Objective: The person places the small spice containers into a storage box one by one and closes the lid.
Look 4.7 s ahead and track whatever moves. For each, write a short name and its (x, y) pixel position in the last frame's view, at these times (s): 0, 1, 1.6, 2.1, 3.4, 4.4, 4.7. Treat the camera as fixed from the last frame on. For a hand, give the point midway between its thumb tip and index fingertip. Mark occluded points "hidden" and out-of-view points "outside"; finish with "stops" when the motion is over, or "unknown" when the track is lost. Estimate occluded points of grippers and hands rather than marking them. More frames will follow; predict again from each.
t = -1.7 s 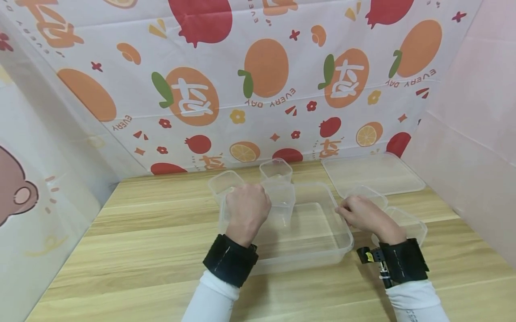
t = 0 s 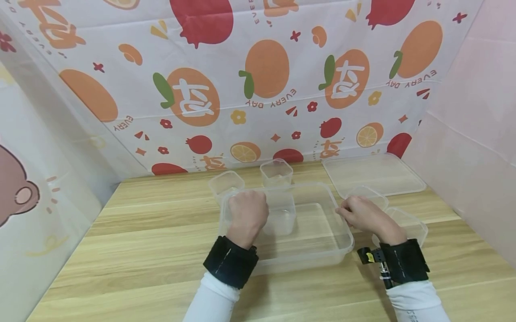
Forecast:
left hand: (244, 209) (247, 216) (251, 215) (249, 206) (222, 197) (205, 196) (203, 199)

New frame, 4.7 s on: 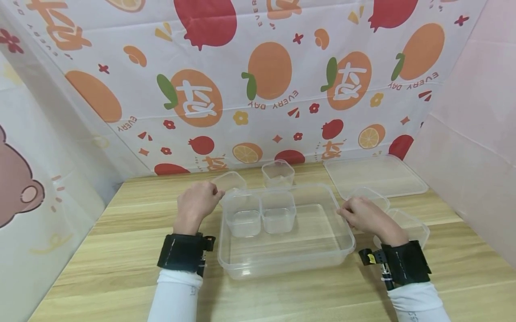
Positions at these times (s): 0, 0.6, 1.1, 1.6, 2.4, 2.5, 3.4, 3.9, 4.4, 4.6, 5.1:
small clear plastic container: (230, 186) (230, 186) (230, 186) (228, 185) (223, 182) (223, 181) (222, 175) (230, 170) (238, 171) (241, 171) (252, 174)
left hand: (205, 200) (205, 197) (204, 194) (205, 198) (195, 193) (195, 193) (191, 185) (193, 182) (200, 180) (202, 180) (210, 182)

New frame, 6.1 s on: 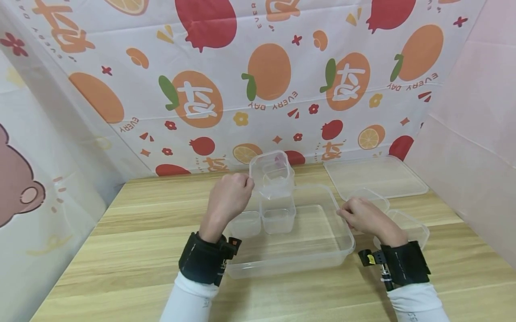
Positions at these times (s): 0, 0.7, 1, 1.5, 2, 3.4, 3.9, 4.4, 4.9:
small clear plastic container: (272, 174) (281, 177) (285, 177) (291, 178) (297, 183) (308, 188) (311, 192) (311, 196) (312, 200)
left hand: (234, 188) (242, 188) (245, 188) (252, 188) (259, 191) (272, 195) (275, 198) (277, 200) (279, 203)

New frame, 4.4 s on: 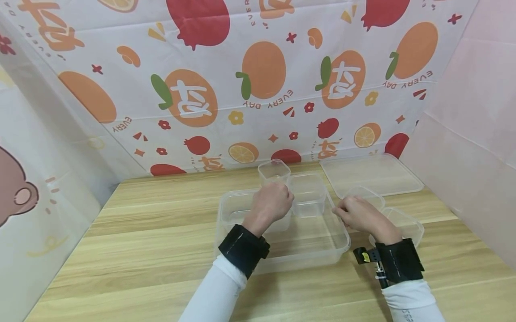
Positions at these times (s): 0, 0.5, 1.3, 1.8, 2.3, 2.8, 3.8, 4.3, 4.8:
small clear plastic container: (306, 196) (307, 199) (308, 202) (308, 203) stops
left hand: (272, 200) (274, 203) (277, 205) (277, 207) (275, 207) (275, 209) (248, 196) (225, 199) (210, 201)

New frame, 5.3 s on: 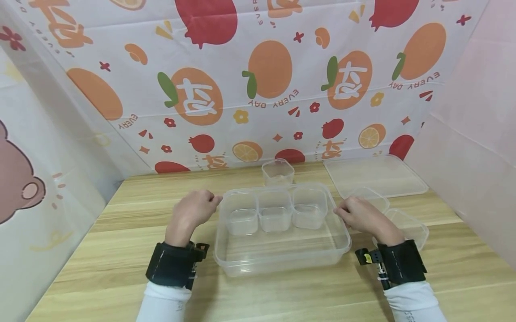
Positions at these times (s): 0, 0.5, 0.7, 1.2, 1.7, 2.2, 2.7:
left hand: (204, 206) (206, 216) stops
right hand: (326, 218) (326, 217) (326, 218) (328, 218) (332, 213) (361, 210) (377, 212)

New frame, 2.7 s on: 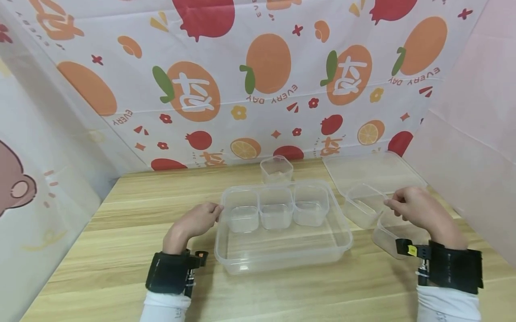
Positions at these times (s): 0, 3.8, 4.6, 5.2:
small clear plastic container: (394, 232) (396, 228) (394, 221) (394, 212)
right hand: (377, 210) (413, 219) (411, 214) (409, 203)

